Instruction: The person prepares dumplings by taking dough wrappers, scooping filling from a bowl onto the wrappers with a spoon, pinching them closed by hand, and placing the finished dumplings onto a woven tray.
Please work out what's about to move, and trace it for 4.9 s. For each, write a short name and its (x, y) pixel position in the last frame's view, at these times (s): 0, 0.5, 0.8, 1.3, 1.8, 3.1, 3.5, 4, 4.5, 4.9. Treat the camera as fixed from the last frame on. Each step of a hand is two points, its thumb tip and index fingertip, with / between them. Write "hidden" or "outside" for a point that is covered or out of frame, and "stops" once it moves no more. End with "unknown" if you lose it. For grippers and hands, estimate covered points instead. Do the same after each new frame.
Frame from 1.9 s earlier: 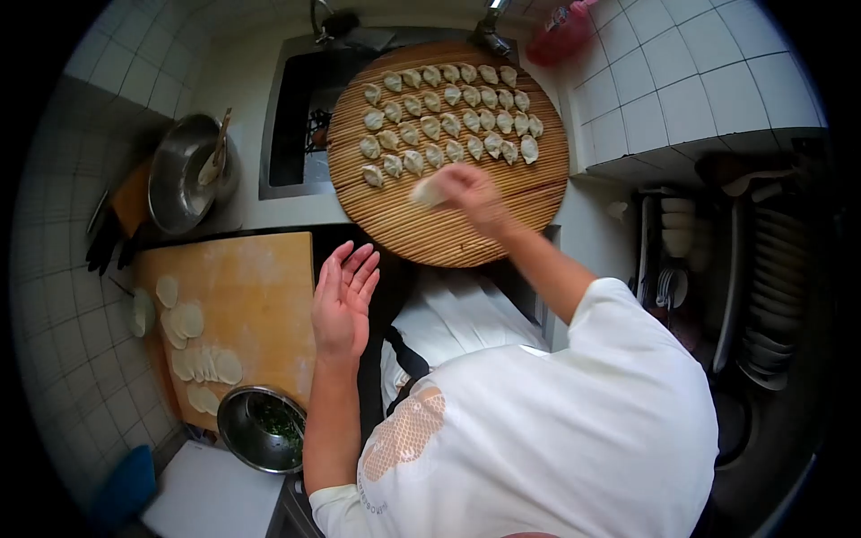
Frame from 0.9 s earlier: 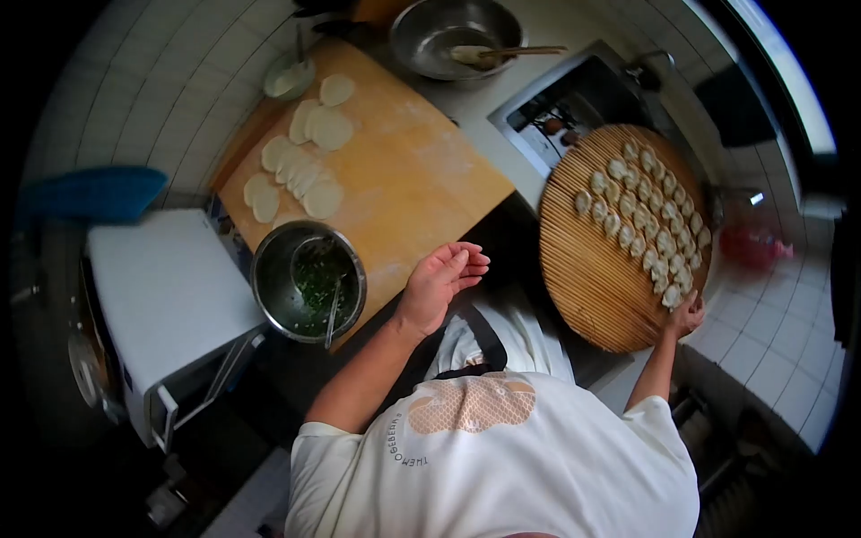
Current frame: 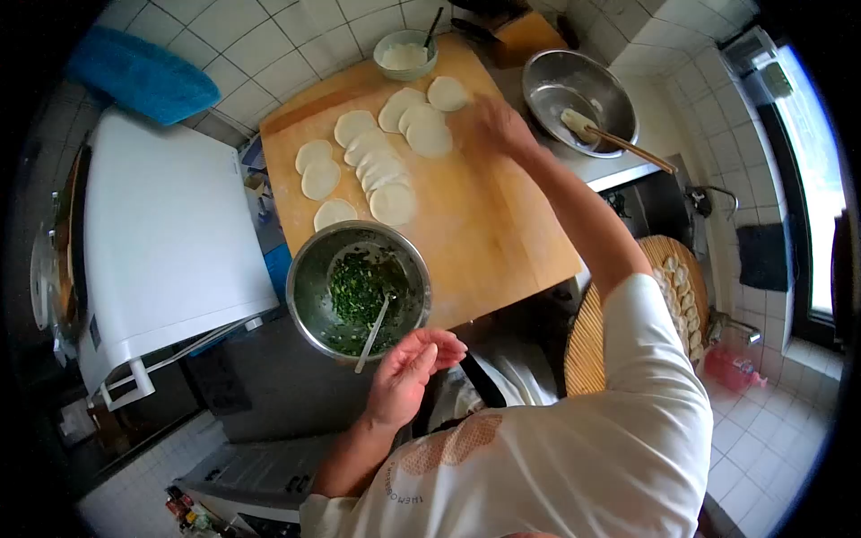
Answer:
round dough wrapper: (448, 94) (446, 93) (370, 233) (323, 322) (295, 333) (315, 353) (314, 354) (315, 355) (299, 366) (302, 358)
metal spoon: (374, 331) (374, 331) (374, 331) (374, 331) (378, 354) (402, 291) (393, 307) (407, 307) (389, 317) (388, 289)
left hand: (430, 346)/(451, 340) (391, 354)/(413, 341) (361, 294)/(397, 266) (311, 322)/(317, 292) (285, 327)/(291, 312) (296, 348)/(304, 329) (295, 350)/(303, 331) (297, 349)/(304, 332) (270, 366)/(283, 345) (264, 361)/(283, 338)
right hand: (470, 127)/(474, 95) (456, 81)/(458, 77) (402, 193)/(398, 202) (382, 266)/(374, 257) (382, 366)/(365, 346) (403, 299)/(399, 288) (399, 316)/(391, 309) (415, 308)/(415, 306) (409, 305)/(402, 310) (421, 285)/(409, 288)

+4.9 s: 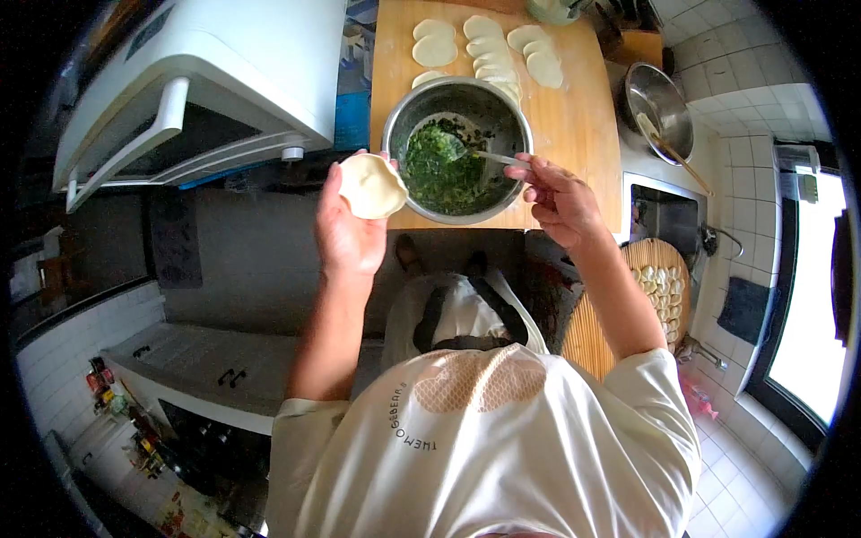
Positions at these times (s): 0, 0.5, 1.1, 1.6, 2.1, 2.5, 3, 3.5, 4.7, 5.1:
round dough wrapper: (371, 186) (444, 142) (438, 151) (439, 153) (443, 153) (433, 160) (440, 187) (446, 192) (477, 168) (485, 162)
metal spoon: (491, 156) (499, 163) (481, 177) (487, 173) (492, 175) (522, 143) (454, 215) stops
left hand: (329, 168)/(364, 153) (391, 120)/(439, 110) (388, 125)/(439, 114) (390, 129)/(441, 122) (397, 128)/(449, 122) (390, 133)/(438, 127) (416, 155)/(452, 154) (429, 154)/(465, 156) (467, 173)/(476, 145) (480, 165)/(490, 138)
right hand: (539, 160)/(519, 161) (535, 209)/(525, 191) (533, 221)/(518, 209) (528, 216)/(518, 202) (537, 208)/(519, 196) (560, 191)/(549, 176) (488, 233)/(467, 205) (461, 179)/(451, 166) (489, 178)/(467, 118) (486, 164)/(481, 105)

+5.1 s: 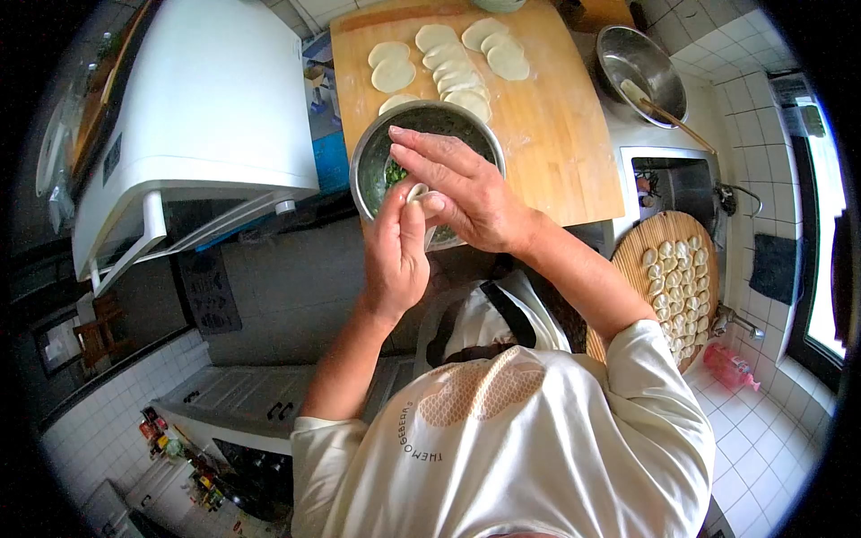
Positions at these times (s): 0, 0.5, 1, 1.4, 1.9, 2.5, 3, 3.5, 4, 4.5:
round dough wrapper: (421, 202) (423, 197) (449, 240) (465, 255) (452, 184) (445, 192) (453, 197) (571, 244) (642, 281) (642, 288)
left hand: (414, 207)/(427, 172) (406, 171)/(427, 179) (430, 202)/(444, 224) (452, 210)/(468, 227) (391, 166)/(467, 148) (377, 149)/(446, 136) (384, 153)/(473, 167) (460, 162)/(514, 184) (646, 230)/(643, 255) (628, 236)/(629, 244)
right hand: (422, 203)/(399, 149) (418, 170)/(379, 152) (448, 212)/(399, 197) (475, 227)/(417, 202) (445, 221)/(460, 131) (450, 211)/(446, 196) (455, 217)/(445, 195) (495, 248)/(493, 235) (654, 289)/(650, 279) (651, 289)/(647, 289)

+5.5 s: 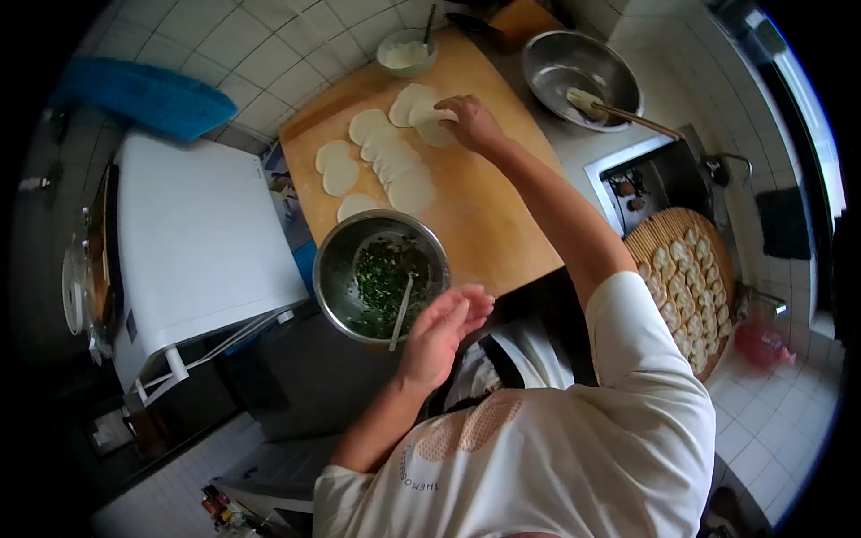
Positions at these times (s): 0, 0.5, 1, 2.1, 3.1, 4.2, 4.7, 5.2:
round dough wrapper: (436, 128) (441, 128) (359, 308) (348, 339) (353, 341) (357, 342) (349, 346) (335, 329)
metal spoon: (402, 311) (402, 311) hidden (380, 283) (395, 284) (426, 291) (421, 303) (419, 263)
left hand: (461, 302)/(479, 289) (398, 330)/(418, 315) (353, 314)/(360, 284) (332, 341)/(339, 320) (334, 342)/(341, 325) (338, 344)/(346, 326) (328, 349)/(341, 328) (292, 339)/(320, 309)
right hand: (443, 122)/(438, 109) (441, 118)/(441, 116) (440, 312)/(424, 291) (406, 286)/(395, 283) (426, 278)/(405, 285) (438, 285)/(433, 283) (441, 285)/(435, 291) (452, 252)/(438, 257)

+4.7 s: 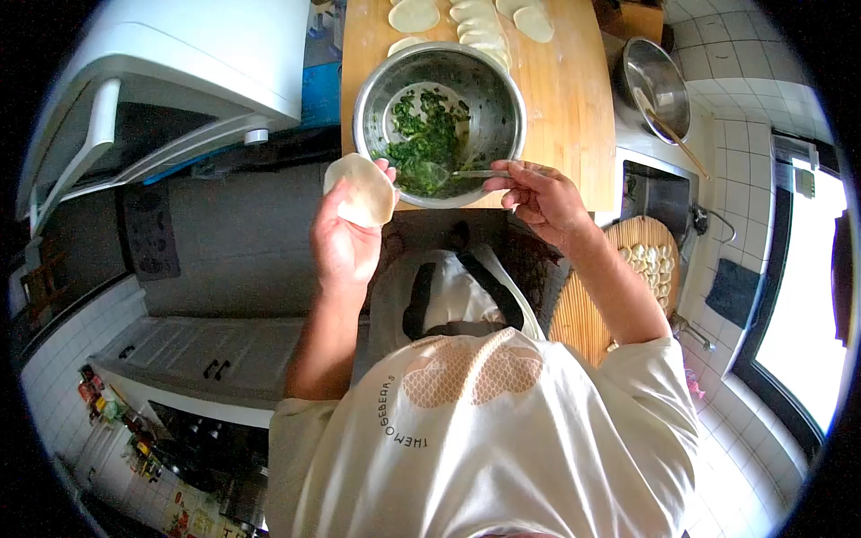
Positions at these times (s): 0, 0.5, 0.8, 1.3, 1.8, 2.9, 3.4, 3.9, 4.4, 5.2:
round dough wrapper: (361, 190) (368, 156) (420, 121) (426, 118) (422, 124) (427, 168) (429, 174) (433, 177) (436, 178) (441, 170)
metal spoon: (472, 174) (504, 130) (497, 125) (486, 141) (492, 142) hidden hidden hidden hidden hidden
left hand: (342, 179)/(362, 161) (307, 142)/(366, 119) (353, 98)/(419, 83) (358, 98)/(427, 87) (356, 99)/(422, 88) (362, 132)/(429, 131) (365, 140)/(436, 146) (371, 141)/(439, 148) (381, 140)/(447, 147) (400, 130)/(449, 126)
right hand: (516, 164)/(496, 168) (556, 138)/(533, 135) (558, 155)/(531, 142) (533, 192)/(511, 175) (553, 188)/(527, 162) (468, 186)/(461, 159) (461, 181)/(461, 141) (465, 176)/(463, 135) (470, 174)/(470, 135) (463, 194)/(460, 174)

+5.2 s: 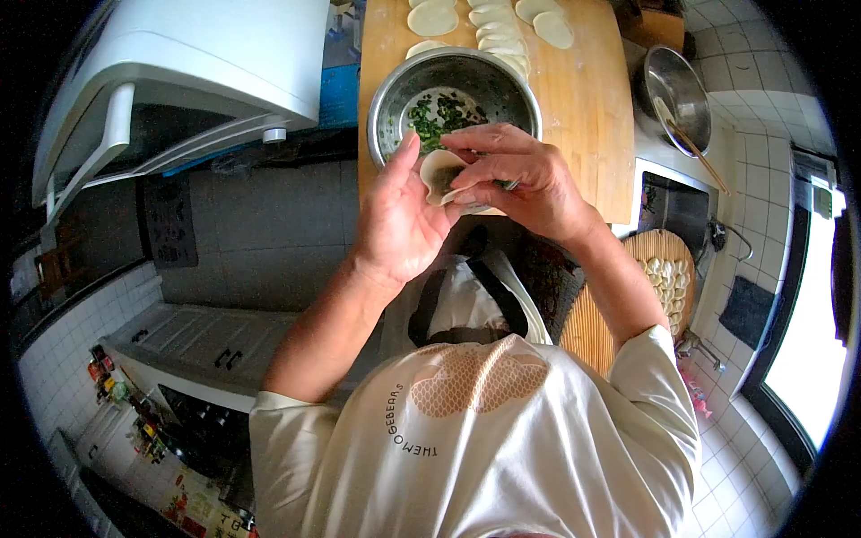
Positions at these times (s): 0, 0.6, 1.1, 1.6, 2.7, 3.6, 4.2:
round dough wrapper: (444, 178) (454, 166) (474, 174) (489, 177) (517, 149) (525, 206) (524, 155)
left hand: (403, 136)/(454, 133) (476, 189)/(473, 139) (468, 184)/(476, 158) (461, 177)/(464, 134) (531, 95)/(532, 133) (530, 143)/(509, 163) (454, 73)/(534, 99)
right hand: (465, 201)/(462, 182) (477, 163)/(477, 152) (491, 255)/(458, 109) (503, 186)/(462, 118) (535, 113)/(474, 64) (567, 179)/(501, 120) (512, 182)/(540, 121)

